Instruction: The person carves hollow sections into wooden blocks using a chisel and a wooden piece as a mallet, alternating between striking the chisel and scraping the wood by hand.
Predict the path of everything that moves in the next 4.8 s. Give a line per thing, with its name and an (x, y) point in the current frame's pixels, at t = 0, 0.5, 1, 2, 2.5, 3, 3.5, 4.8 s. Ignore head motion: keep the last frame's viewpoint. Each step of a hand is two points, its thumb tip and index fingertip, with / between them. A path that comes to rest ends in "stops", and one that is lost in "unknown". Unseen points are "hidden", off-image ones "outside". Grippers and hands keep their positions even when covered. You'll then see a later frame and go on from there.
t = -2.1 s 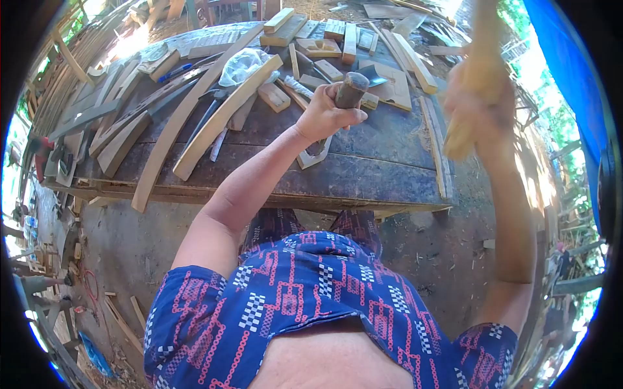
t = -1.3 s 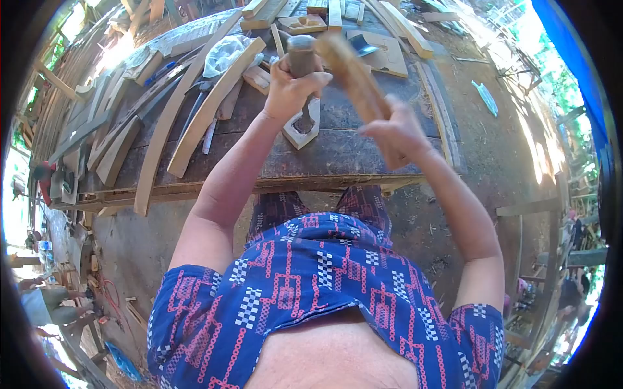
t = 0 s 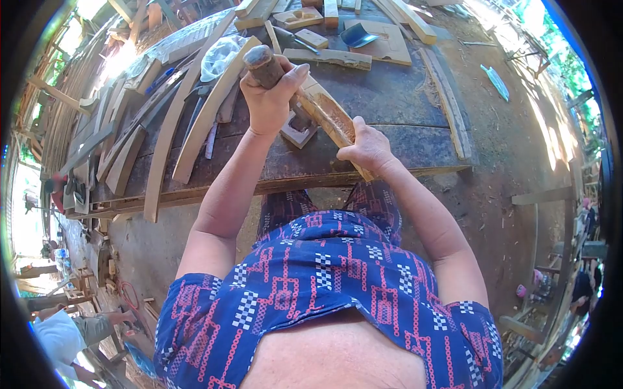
chisel with dark wooden handle: (273, 80) (284, 70) (295, 69) (244, 138) (239, 144) (241, 147) (236, 125) hidden
worn wooden stick mallet: (332, 122) (335, 124) (381, 50) (344, 91) (342, 95) (339, 128) (303, 126) (303, 126)
left hand: (300, 71)/(297, 72) (310, 72)/(302, 62) (317, 84)/(314, 59) (214, 134)/(234, 132) (207, 138)/(232, 137) (212, 141)/(232, 141) (242, 140)/(237, 125) (275, 169)/(250, 141)
right hand: (344, 154)/(357, 132) (346, 147)/(354, 124) (410, 103)/(406, 50) (363, 118)/(376, 98) (362, 122)/(373, 102) (339, 115)/(350, 90) (273, 129)/(264, 115) (313, 103)/(319, 97)

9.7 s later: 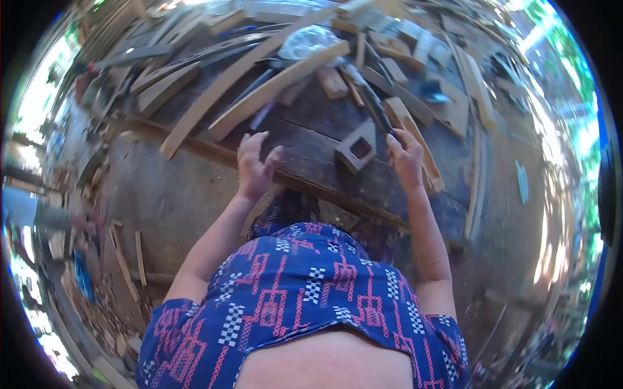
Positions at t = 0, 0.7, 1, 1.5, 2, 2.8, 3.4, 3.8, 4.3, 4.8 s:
chisel with dark wooden handle: (372, 102) (317, 119) (368, 112) (376, 109) (375, 94) (418, 111) (423, 115) (428, 122) (419, 133) (389, 209)
worn wooden stick mallet: (414, 141) (414, 141) (415, 147) (417, 147) (414, 144) (478, 139) (540, 179) (532, 191) (413, 179) (397, 165)
left hand: (286, 156)/(270, 134) (281, 61)/(306, 65) (382, 74)/(373, 76) (400, 89)/(387, 90) (408, 95)/(391, 99) (438, 127)/(428, 110) (441, 135)/(432, 117) (442, 143)/(439, 125) (430, 153)/(433, 135) (399, 237)/(407, 231)
right hand: (390, 138)/(389, 135) (409, 199)/(414, 188) (432, 183)/(446, 174) (428, 184)/(445, 176) (420, 176)/(443, 166) (478, 186)/(498, 154) (489, 202)/(512, 179) (477, 217)/(498, 192) (411, 208)/(429, 193) (404, 205)/(423, 190)

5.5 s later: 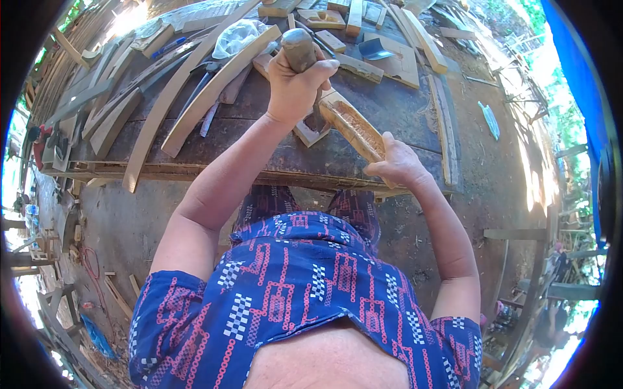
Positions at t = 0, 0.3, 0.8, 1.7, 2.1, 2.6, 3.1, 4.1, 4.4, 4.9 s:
chisel with dark wooden handle: (304, 63) (309, 58) (315, 58) (347, 68) (359, 75) (368, 86) (359, 78) (367, 98) (362, 107) (367, 137)
worn wooden stick mallet: (356, 131) (356, 130) (357, 133) (478, 66) (497, 81) (483, 106) (427, 100) (374, 129) (363, 138) (343, 106)
left hand: (332, 65)/(326, 67) (336, 62)/(331, 65) (345, 67)/(337, 69) (366, 87)/(366, 68) (376, 93)/(370, 83) (380, 104)/(381, 86) (378, 97)/(377, 80) (378, 115)/(378, 99) (374, 126)/(374, 112) (374, 150)/(374, 137)
right hand: (370, 170)/(386, 147) (370, 171)/(385, 147) (370, 171)/(386, 147) (460, 132)/(475, 89) (462, 132)/(479, 102) (447, 164)/(466, 126) (423, 174)/(440, 148) (380, 152)/(397, 136) (366, 162)/(383, 140) (370, 157)/(383, 138)

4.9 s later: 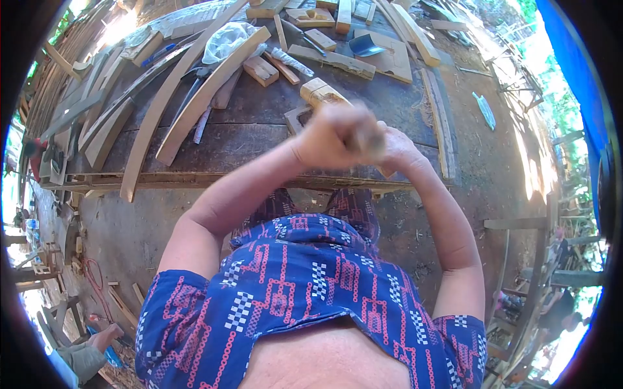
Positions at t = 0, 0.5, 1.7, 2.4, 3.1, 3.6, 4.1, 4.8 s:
chisel with dark wooden handle: (362, 138) (310, 61) (343, 66) (347, 68) (349, 84) (370, 154) (309, 67) (306, 57)
worn wooden stick mallet: (337, 105) (350, 124) (511, 65) (507, 84) (360, 128) (356, 114) (349, 121) (349, 121)
left hand: (370, 150)/(369, 137) (341, 73)/(333, 70) (359, 83)/(354, 77) (361, 89)/(362, 73) (364, 105)/(362, 90) (391, 176)/(391, 157) (344, 85)/(335, 80) (333, 58)/(327, 56)
right hand: (366, 156)/(379, 136) (364, 162)/(380, 140) (447, 117)/(465, 83) (447, 142)/(465, 99) (364, 158)/(380, 138) (372, 154)/(382, 137) (363, 159)/(378, 137) (364, 158)/(378, 137)

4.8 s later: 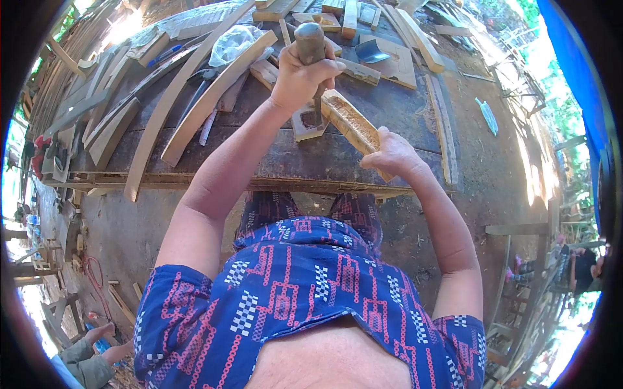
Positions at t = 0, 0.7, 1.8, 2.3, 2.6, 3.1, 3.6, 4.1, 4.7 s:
chisel with dark wooden handle: (313, 63) (311, 62) (344, 67) (352, 69) (353, 70) (336, 68) (372, 134) (331, 95) (294, 56)
worn wooden stick mallet: (353, 126) (352, 125) (402, 73) (513, 85) (476, 79) (386, 101) (336, 99) (356, 125) (346, 114)
left hand: (340, 64)/(334, 63) (336, 63)/(331, 61) (365, 87)/(355, 82) (368, 93)/(364, 82) (369, 92)/(362, 84) (358, 90)/(352, 82) (379, 145)/(379, 131) (352, 117)/(345, 111) (323, 60)/(318, 62)
right hand: (368, 163)/(382, 142) (368, 163)/(381, 142) (430, 146)/(449, 111) (442, 144)/(462, 108) (446, 145)/(459, 114) (389, 146)/(408, 130) (359, 150)/(365, 139) (359, 152)/(374, 132) (360, 155)/(376, 133)

